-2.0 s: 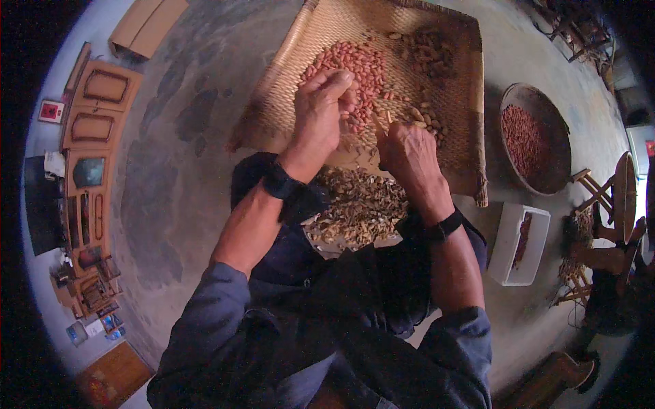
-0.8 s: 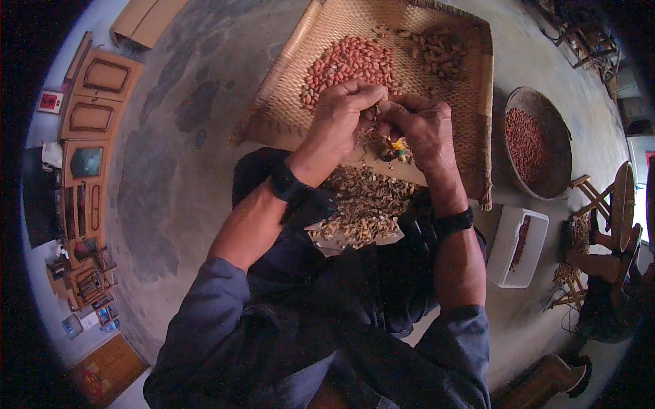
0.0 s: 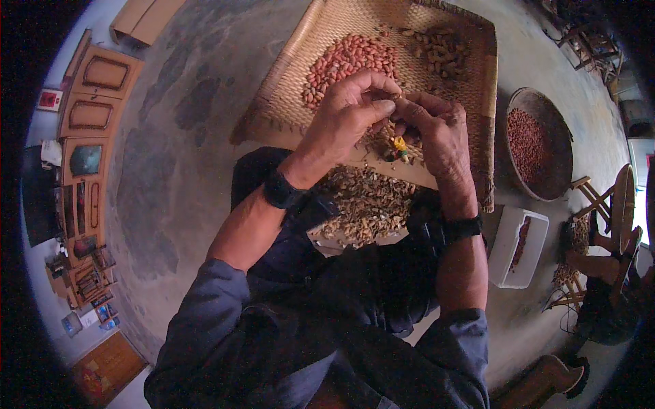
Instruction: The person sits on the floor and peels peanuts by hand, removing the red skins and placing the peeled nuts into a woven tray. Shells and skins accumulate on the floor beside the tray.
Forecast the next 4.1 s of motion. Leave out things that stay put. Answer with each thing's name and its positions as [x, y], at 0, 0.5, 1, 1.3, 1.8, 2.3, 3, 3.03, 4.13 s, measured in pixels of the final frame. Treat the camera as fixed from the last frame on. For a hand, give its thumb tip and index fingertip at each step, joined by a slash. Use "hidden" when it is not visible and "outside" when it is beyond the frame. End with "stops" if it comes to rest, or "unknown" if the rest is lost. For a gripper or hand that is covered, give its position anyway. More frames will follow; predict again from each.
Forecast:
peanut pod: [396, 100] [396, 100] [397, 103] [389, 88] [379, 89] hidden hidden hidden hidden
left hand: [391, 104]/[399, 93] [393, 105]/[396, 93] [395, 103]/[394, 100] [379, 83]/[377, 85] [374, 83]/[377, 88] [417, 202]/[415, 201] [415, 202]/[413, 191] [416, 201]/[415, 191] [396, 125]/[394, 121]
right hand: [401, 102]/[394, 110] [404, 102]/[390, 109] [405, 101]/[393, 105] [408, 88]/[404, 96] [404, 127]/[398, 132] [433, 137]/[434, 134] [423, 143]/[426, 142] [421, 143]/[425, 141] [412, 128]/[422, 128]

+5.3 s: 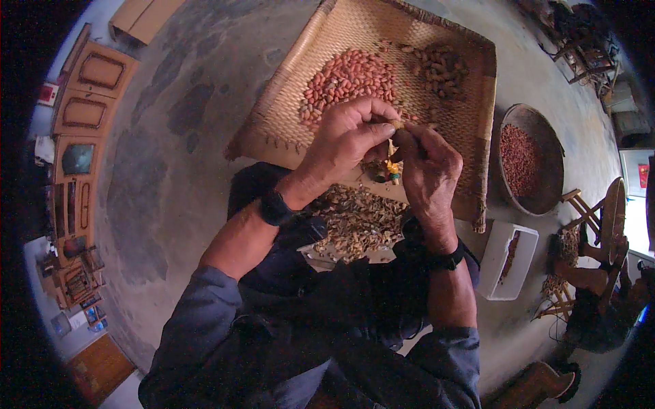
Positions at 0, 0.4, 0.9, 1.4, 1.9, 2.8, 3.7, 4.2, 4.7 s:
bamboo peanut-cracking tongs with yellow and green binding: [391, 161] [391, 161] [391, 161] [383, 142] [410, 122] [397, 127] [402, 125] [390, 135] [401, 129]
peanut pod: [397, 125] [395, 126] [374, 100] [378, 105] [379, 99] [387, 111] [392, 105] [380, 94] [387, 104]
left hand: [392, 124]/[395, 123] [390, 123]/[395, 123] [366, 98]/[372, 95] [369, 101]/[382, 96] [370, 100]/[381, 90] [382, 105]/[385, 108] [389, 105]/[395, 93] [371, 85]/[381, 79] [381, 104]/[388, 95]
right hand: [402, 135]/[403, 125] [400, 133]/[398, 127] [381, 153]/[399, 145] [384, 158]/[393, 151] [409, 122]/[409, 121] [398, 128]/[393, 126] [402, 116]/[385, 130] [394, 127]/[379, 146] [398, 131]/[400, 124]

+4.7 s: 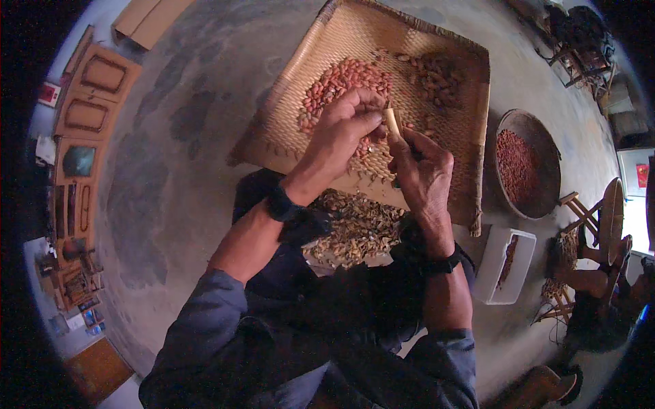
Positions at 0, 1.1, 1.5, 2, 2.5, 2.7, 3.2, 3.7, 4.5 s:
bamboo peanut-cracking tongs with yellow and green binding: [395, 136] [400, 152] [395, 135] [397, 133] [385, 147] [392, 161] [392, 161] hidden hidden
peanut pod: [383, 112] [392, 129] [392, 119] [385, 113] [384, 117] [388, 120] [390, 128] [385, 140] [385, 130]
left hand: [377, 112]/[384, 104] [387, 122]/[394, 124] [389, 117]/[396, 114] [377, 116]/[382, 113] [379, 117]/[382, 113] [379, 119]/[382, 114] [383, 132]/[389, 123] [378, 144]/[381, 137] [384, 129]/[388, 125]
right hand: [392, 138]/[395, 132] [389, 142]/[390, 135] [395, 142]/[390, 139] [395, 132]/[397, 139] [388, 151]/[395, 154] [395, 133]/[395, 126] [394, 133]/[392, 132] [392, 144]/[391, 142] [396, 126]/[390, 134]

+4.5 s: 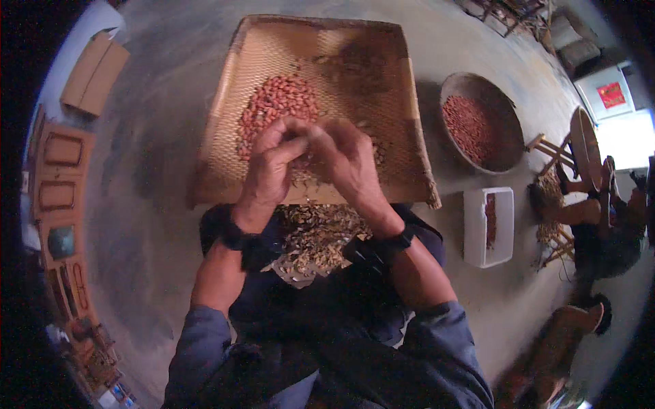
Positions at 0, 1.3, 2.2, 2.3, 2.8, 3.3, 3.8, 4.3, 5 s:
peanut pod: [309, 137] [314, 136] [302, 136] [301, 139] [299, 138] [298, 138] [316, 136] [304, 145] [293, 134]
left hand: [307, 136]/[310, 131] [307, 130]/[315, 131] [282, 122]/[301, 122] [285, 126]/[302, 126] [284, 122]/[297, 131] [279, 123]/[293, 132] [265, 115]/[274, 118] [266, 116]/[284, 120] [279, 120]/[294, 128]
right hand: [317, 130]/[316, 138] [314, 157]/[307, 150] [308, 147]/[298, 139] [305, 145]/[297, 141] [307, 143]/[292, 137] [307, 139]/[293, 135] [319, 135]/[312, 138] [306, 150]/[292, 146] [303, 177]/[306, 176]

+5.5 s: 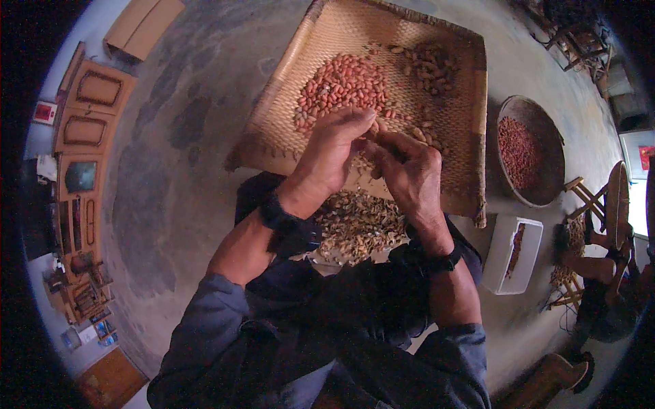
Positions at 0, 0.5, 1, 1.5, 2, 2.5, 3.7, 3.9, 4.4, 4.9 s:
peanut pod: [374, 128] [365, 128] [374, 133] [387, 148] [394, 167] [405, 167] hidden hidden hidden hidden
left hand: [368, 111]/[377, 123] [357, 103]/[372, 123] [361, 109]/[370, 124] [382, 141]/[379, 141] [390, 175]/[388, 162] [397, 172]/[389, 170] [397, 201]/[394, 196] [400, 243]/[400, 237] [405, 264]/[394, 258] [406, 230]/[400, 228]
right hand: [374, 146]/[375, 136] [375, 141]/[361, 153] [388, 136]/[371, 152] [395, 140]/[385, 163] [400, 164]/[394, 181] [412, 157]/[399, 181] [374, 235]/[380, 228] [384, 231]/[386, 220] [425, 165]/[429, 163] [428, 165]/[432, 168]

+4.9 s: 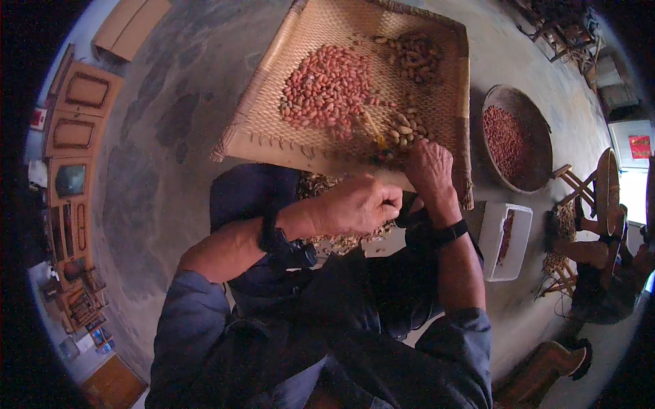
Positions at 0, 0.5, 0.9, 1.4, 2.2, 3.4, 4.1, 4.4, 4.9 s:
bamboo peanut-cracking tongs with yellow and green binding: [377, 134] [377, 134] [377, 134] [377, 134] [364, 131] [385, 129] [361, 129] [372, 120] [370, 118]
peanut pod: hidden [391, 135] [381, 132] [371, 124] [357, 105] [362, 106] [352, 101] [359, 98] [358, 106]
left hand: [393, 212]/[388, 210] [378, 143]/[380, 125] [375, 138]/[378, 127] [364, 124]/[365, 114] [347, 109]/[349, 100] [355, 102]/[364, 98] [349, 87]/[358, 102] [350, 95]/[360, 94] [354, 105]/[358, 99]
right hand: [414, 150]/[418, 153] [395, 142]/[393, 143] [387, 137]/[380, 142] [381, 130]/[378, 134] [368, 143]/[374, 134] [374, 129]/[368, 127] [356, 124]/[351, 117] [367, 119]/[360, 117] [366, 119]/[361, 122]

